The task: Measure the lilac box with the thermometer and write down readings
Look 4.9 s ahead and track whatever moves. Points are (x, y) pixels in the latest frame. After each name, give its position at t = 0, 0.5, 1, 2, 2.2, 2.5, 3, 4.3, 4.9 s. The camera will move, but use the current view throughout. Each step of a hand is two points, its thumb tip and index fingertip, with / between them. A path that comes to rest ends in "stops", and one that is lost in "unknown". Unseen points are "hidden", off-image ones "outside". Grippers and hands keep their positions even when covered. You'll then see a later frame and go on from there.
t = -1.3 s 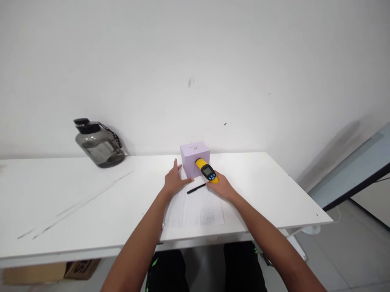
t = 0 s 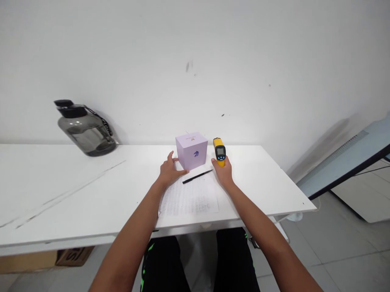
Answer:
yellow infrared thermometer: (220, 152) (219, 155) (219, 157) (222, 162) stops
black pen: (197, 176) (197, 176) (197, 176) (235, 209) (231, 204) (227, 204) stops
right hand: (213, 159)/(216, 158) (217, 162)/(225, 152) (218, 164)/(223, 157) (214, 195)/(220, 207) (214, 194)/(216, 207) (210, 200)/(213, 209) (211, 198)/(215, 208) (211, 199)/(217, 209) (213, 197)/(218, 208)

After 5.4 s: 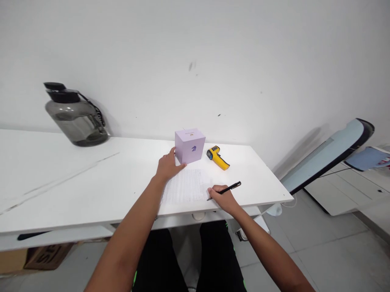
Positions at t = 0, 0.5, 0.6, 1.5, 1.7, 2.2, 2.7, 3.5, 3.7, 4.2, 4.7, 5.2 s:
yellow infrared thermometer: (217, 158) (217, 158) (217, 158) (217, 158) (214, 155) (220, 149) (205, 152) (206, 153) (208, 152) stops
black pen: (224, 191) (224, 191) (226, 190) (194, 173) stops
left hand: (186, 163)/(176, 147) (185, 164)/(176, 147) (185, 164)/(175, 147) (186, 165)/(171, 146) (188, 165)/(171, 145) (187, 166)/(178, 156) (187, 162)/(176, 155) (188, 162)/(177, 156) (187, 162)/(177, 155) (188, 164)/(176, 153) stops
right hand: (208, 189)/(214, 199) (209, 190)/(215, 199) (209, 188)/(214, 198) (211, 169)/(208, 160) (215, 161)/(220, 154) (217, 155)/(217, 157) (200, 164)/(203, 163) (200, 161)/(203, 159) unknown

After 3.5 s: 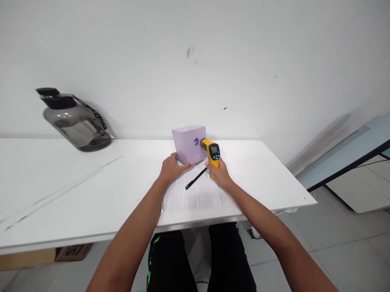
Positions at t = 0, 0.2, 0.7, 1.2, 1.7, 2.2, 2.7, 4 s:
yellow infrared thermometer: (211, 154) (214, 153) (219, 150) (219, 150) (217, 151) stops
left hand: (192, 163)/(181, 156) (192, 163)/(181, 156) (192, 165)/(180, 154) (192, 165)/(178, 151) (193, 165)/(180, 152) (192, 167)/(176, 150) stops

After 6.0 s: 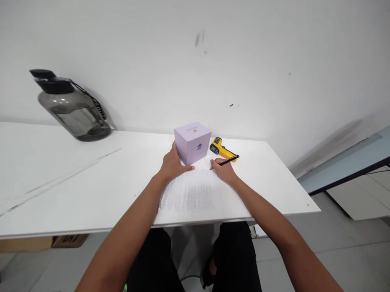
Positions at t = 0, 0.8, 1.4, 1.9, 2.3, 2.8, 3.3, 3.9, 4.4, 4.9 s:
yellow infrared thermometer: (222, 150) (222, 150) (222, 150) (222, 150) (222, 150) (219, 148) (238, 145) (214, 158) (219, 152) (224, 150)
black pen: (225, 162) (226, 162) (226, 162) (226, 162) (221, 173) (206, 175) stops
left hand: (194, 168)/(177, 140) (195, 168)/(177, 140) (195, 168)/(178, 140) (195, 168)/(178, 140) (194, 167)/(178, 140) (193, 162)/(180, 146) (193, 163)/(180, 146) (194, 163)/(184, 150) (195, 163)/(182, 149) (194, 162)/(181, 148)
right hand: (211, 161)/(213, 169) (211, 162)/(213, 169) (212, 161)/(215, 170) (213, 161)/(215, 170) (209, 164)/(209, 166) (221, 156)/(226, 147) (221, 155)/(229, 142) (205, 167)/(207, 162) (209, 161)/(214, 158) (213, 159)/(217, 154)

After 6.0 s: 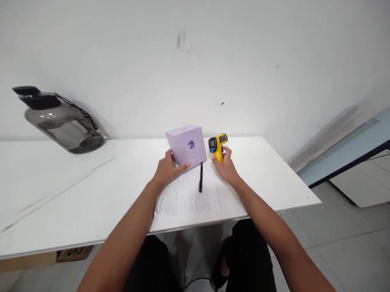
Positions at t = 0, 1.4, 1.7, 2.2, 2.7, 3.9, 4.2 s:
yellow infrared thermometer: (218, 147) (220, 154) stops
black pen: (201, 177) (194, 175) (227, 168) (221, 166) stops
right hand: (212, 157)/(220, 146) (205, 169)/(201, 168) (215, 160)/(216, 166) (207, 163)/(213, 173) (209, 163)/(217, 172) stops

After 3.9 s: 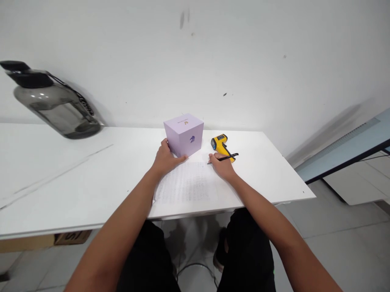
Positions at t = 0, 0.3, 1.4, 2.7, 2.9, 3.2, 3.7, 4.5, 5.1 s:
yellow infrared thermometer: (221, 147) (221, 147) (220, 144) (209, 142) (215, 141) (214, 141) (219, 142) (219, 146) (219, 146)
black pen: (223, 159) (223, 159) (201, 169) (201, 169) (201, 169) (201, 169) (201, 169) (199, 170) (212, 163)
right hand: (210, 155)/(214, 164) (209, 156)/(215, 165) (217, 150)/(224, 145) (203, 158)/(206, 148) (207, 157)/(213, 141) (205, 156)/(215, 139) (217, 149)/(222, 142) (209, 161)/(199, 159) (208, 161)/(214, 162)

